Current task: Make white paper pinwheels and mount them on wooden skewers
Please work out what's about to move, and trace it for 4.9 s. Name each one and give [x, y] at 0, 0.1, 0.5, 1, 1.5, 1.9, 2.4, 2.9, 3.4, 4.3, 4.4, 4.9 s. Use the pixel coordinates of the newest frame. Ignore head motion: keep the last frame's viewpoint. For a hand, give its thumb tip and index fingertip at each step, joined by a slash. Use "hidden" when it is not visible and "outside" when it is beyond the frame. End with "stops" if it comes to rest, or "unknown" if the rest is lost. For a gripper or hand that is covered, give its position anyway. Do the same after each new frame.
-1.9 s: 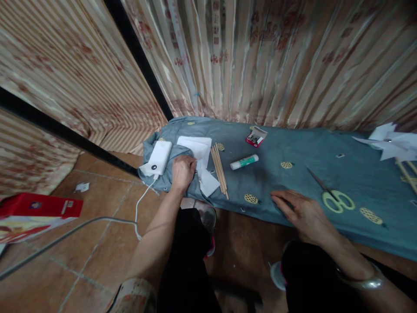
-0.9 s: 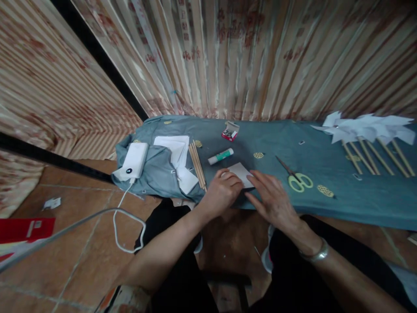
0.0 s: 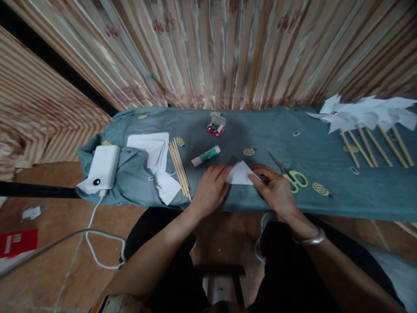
left hand: [230, 184]/[234, 170] [236, 194]/[245, 180] [242, 210]/[243, 185] [241, 209]/[241, 185] [225, 203]/[224, 187] [224, 194]/[222, 188] [241, 191]/[255, 178] [233, 183]/[237, 182] [232, 189]/[239, 188] [233, 195]/[235, 192] [234, 193]/[233, 191] [228, 188]/[230, 180]
right hand: [249, 175]/[249, 176] [249, 174]/[249, 177] [249, 173]/[249, 176] [247, 179]/[248, 168] [267, 183]/[258, 173] [255, 180]/[253, 175] [254, 186]/[252, 186] [264, 187]/[250, 170] [251, 195]/[239, 177] [254, 194]/[248, 192] [251, 187]/[248, 187] [244, 177]/[244, 171]

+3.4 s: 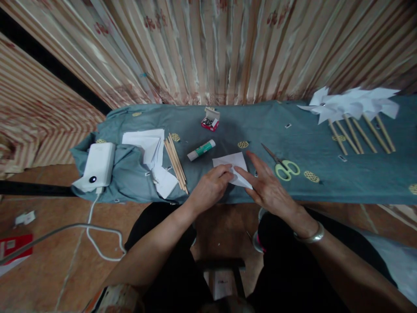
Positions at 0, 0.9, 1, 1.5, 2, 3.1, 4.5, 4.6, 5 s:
left hand: [227, 180]/[234, 179] [229, 187]/[230, 184] [229, 184]/[229, 183] [224, 180]/[225, 172] [233, 192]/[236, 175] [235, 194]/[234, 175] [216, 197]/[215, 189] [216, 190]/[216, 189] [230, 167]/[230, 174]
right hand: [246, 185]/[233, 168] [249, 184]/[242, 183] [246, 178]/[243, 178] [238, 169]/[238, 163] [239, 167]/[237, 163] [237, 168]/[237, 162] [246, 176]/[245, 172] [247, 176]/[246, 175] [258, 171]/[255, 171]

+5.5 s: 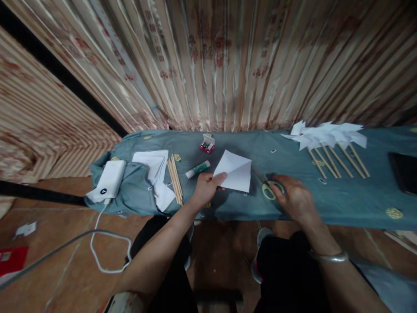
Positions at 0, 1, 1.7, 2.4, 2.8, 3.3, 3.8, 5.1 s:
white paper square: [233, 171] [225, 148] [222, 147] [218, 147] [226, 151] [229, 152] [229, 152] [231, 155]
green-handled scissors: [266, 183] [265, 189] [250, 188] [239, 188] stops
left hand: [230, 172]/[224, 185] [219, 152]/[217, 163] [214, 148]/[213, 153] [209, 149]/[209, 155] [218, 153]/[217, 159] [221, 154]/[220, 159] [221, 154]/[220, 159] [223, 157]/[221, 162]
right hand: [271, 185]/[269, 179] [273, 196]/[273, 190] [256, 199]/[252, 190] [243, 202]/[230, 190] [238, 203]/[232, 190] [238, 203]/[231, 190] stops

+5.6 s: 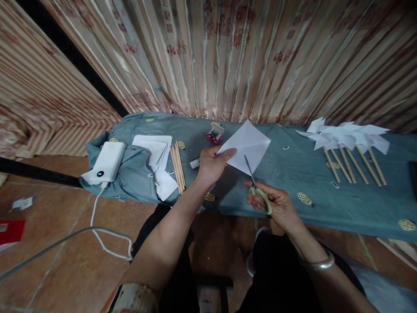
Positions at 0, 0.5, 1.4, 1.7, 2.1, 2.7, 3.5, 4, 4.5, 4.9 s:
white paper square: [246, 148] [249, 149] [249, 150] [249, 150] [241, 143] [249, 168] [266, 165] [256, 163] [238, 142] [245, 146]
green-handled scissors: [253, 182] [253, 181] [253, 181] [254, 182] [252, 185] [298, 168] [292, 168] [283, 166] [253, 189] [255, 185]
left hand: [237, 149]/[235, 154] [240, 151]/[236, 157] [240, 151]/[235, 159] [240, 151]/[235, 160] [232, 146]/[230, 152] [241, 167]/[237, 170] [271, 187]/[261, 166] [257, 173]/[249, 175] [241, 150]/[235, 150] [247, 155]/[241, 155]
right hand: [251, 196]/[245, 187] [252, 195]/[245, 184] [251, 193]/[243, 186] [251, 194]/[244, 186] [251, 199]/[243, 190] [279, 179]/[286, 168] [270, 177]/[281, 170] [264, 178]/[270, 174] [252, 207]/[243, 194] [253, 200]/[243, 191]

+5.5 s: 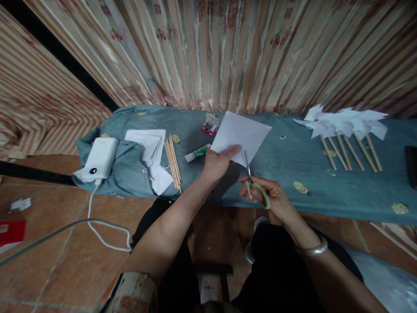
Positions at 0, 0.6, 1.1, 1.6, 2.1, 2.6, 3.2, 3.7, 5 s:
white paper square: [240, 137] [239, 138] [238, 138] [242, 144] [242, 144] [243, 144] [243, 145] [242, 145] [257, 171]
green-handled scissors: [250, 176] [249, 176] [249, 176] [250, 175] [249, 175] [250, 175] [250, 174] [249, 174] [289, 159]
left hand: [242, 147]/[236, 148] [240, 147]/[235, 148] [240, 147]/[235, 147] [242, 154]/[236, 154] [241, 155]/[236, 157] [243, 157]/[238, 155] [243, 156]/[238, 156] [243, 156]/[237, 155] [244, 177]/[245, 177]
right hand: [247, 190]/[239, 182] [246, 191]/[239, 184] [244, 191]/[240, 184] [246, 190]/[240, 183] [245, 191]/[240, 183] [245, 189]/[241, 183] [247, 189]/[241, 185] [246, 189]/[241, 184] [271, 170]/[276, 162]

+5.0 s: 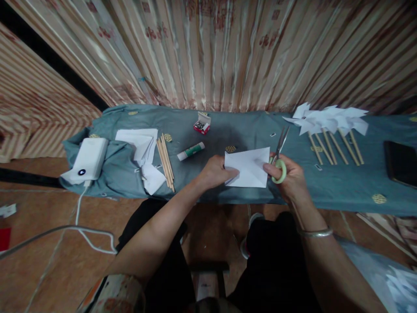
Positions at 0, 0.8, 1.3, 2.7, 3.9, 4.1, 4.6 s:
white paper square: [248, 168] [249, 149] [231, 141] [228, 135] [230, 139] stops
green-handled scissors: [277, 155] [274, 154] [259, 160] [239, 171] stops
left hand: [235, 174]/[237, 174] [246, 158]/[242, 163] [226, 142]/[225, 145] [220, 138]/[222, 140] [225, 140]/[226, 144] [224, 140]/[225, 143] [227, 141]/[227, 146]
right hand: [260, 166]/[266, 158] [256, 158]/[265, 157] [254, 163]/[247, 164] [237, 184]/[230, 181] stops

